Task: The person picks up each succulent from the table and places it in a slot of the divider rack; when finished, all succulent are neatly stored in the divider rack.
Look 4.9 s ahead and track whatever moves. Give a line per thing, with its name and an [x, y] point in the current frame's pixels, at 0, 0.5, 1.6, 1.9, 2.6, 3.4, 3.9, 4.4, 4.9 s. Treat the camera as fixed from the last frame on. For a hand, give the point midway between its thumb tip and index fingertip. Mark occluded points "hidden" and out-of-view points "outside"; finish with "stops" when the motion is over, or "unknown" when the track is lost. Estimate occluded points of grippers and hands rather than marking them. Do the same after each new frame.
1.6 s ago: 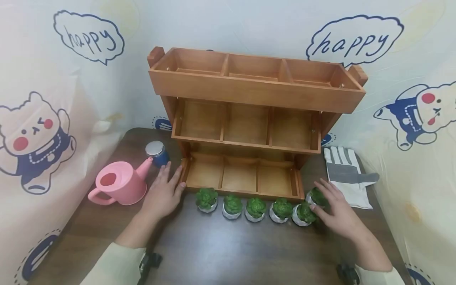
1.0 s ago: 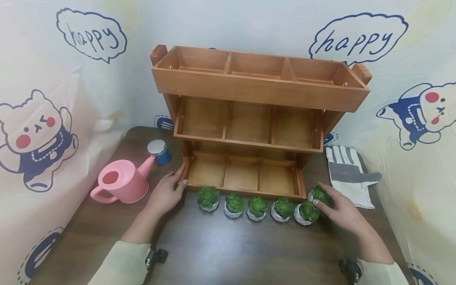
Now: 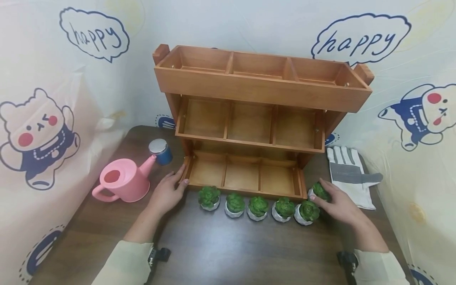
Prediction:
small succulent in white pot: [319, 192] [318, 192] [301, 181] [293, 181] [281, 182] [273, 183] stops
right hand: [309, 187] [308, 187] [290, 177] [282, 177] [269, 179] [264, 182] [269, 183] [276, 186] [285, 193]

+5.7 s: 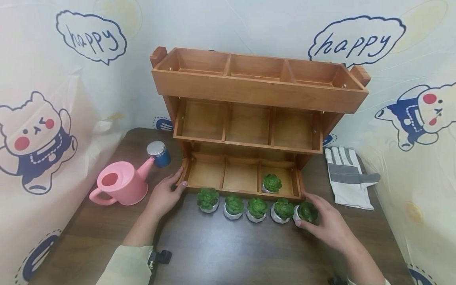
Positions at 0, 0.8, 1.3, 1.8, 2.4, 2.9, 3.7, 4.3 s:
small succulent in white pot: [306, 214] [304, 215] [305, 214] [305, 211] [302, 204] [295, 199] [281, 192] [270, 187]
right hand: [292, 208] [295, 211] [296, 211] [297, 209] [295, 202] [288, 197] [274, 190] [262, 185]

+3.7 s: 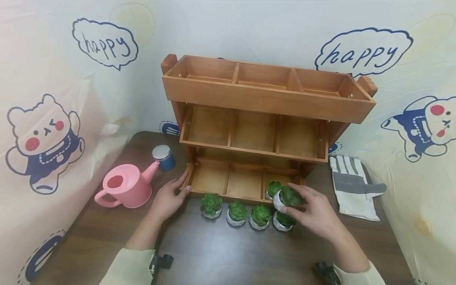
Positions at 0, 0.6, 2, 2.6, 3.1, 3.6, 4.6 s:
small succulent in white pot: [286, 199] [275, 194] [248, 184] [240, 183] stops
right hand: [278, 197] [266, 192] [240, 182] [231, 181] [228, 184] [230, 184] [241, 188]

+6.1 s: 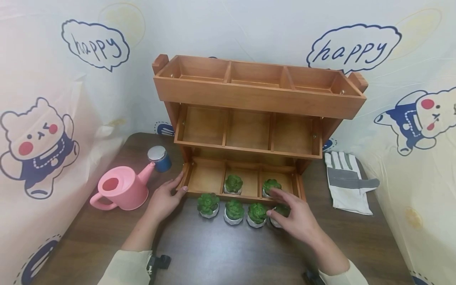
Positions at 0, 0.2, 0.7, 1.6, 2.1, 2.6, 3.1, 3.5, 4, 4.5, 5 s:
small succulent in white pot: [279, 215] [279, 215] [279, 215] [282, 216] [281, 216] [281, 216] [281, 215] [282, 209] [276, 204] [265, 198] [253, 194]
right hand: [263, 201] [266, 203] [278, 209] [278, 215] [273, 215] [273, 214] [274, 213] [276, 207] [270, 201] [257, 196] [245, 192]

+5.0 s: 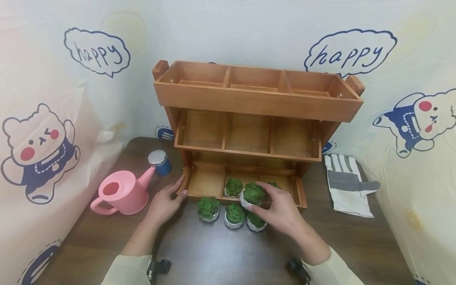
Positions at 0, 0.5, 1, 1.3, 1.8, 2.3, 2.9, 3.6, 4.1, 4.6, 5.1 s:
small succulent in white pot: [252, 196] [238, 191] [225, 188] [217, 186] [207, 182] [201, 181] [195, 181] stops
right hand: [245, 195] [231, 191] [217, 187] [209, 185] [200, 181] [193, 180] [188, 180] [188, 183] [191, 181] [195, 184] [200, 189]

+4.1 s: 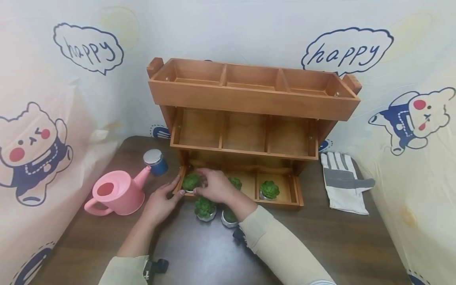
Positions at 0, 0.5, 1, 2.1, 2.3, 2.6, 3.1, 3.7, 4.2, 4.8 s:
small succulent in white pot: [254, 223] [254, 223] [254, 223] [254, 223] [254, 223] [254, 223] [254, 223] [264, 218] [264, 219] [269, 217]
right hand: [188, 180] [192, 184] [197, 189] [213, 199] [219, 201] [230, 203] [242, 208] [248, 215] [250, 217] [252, 214]

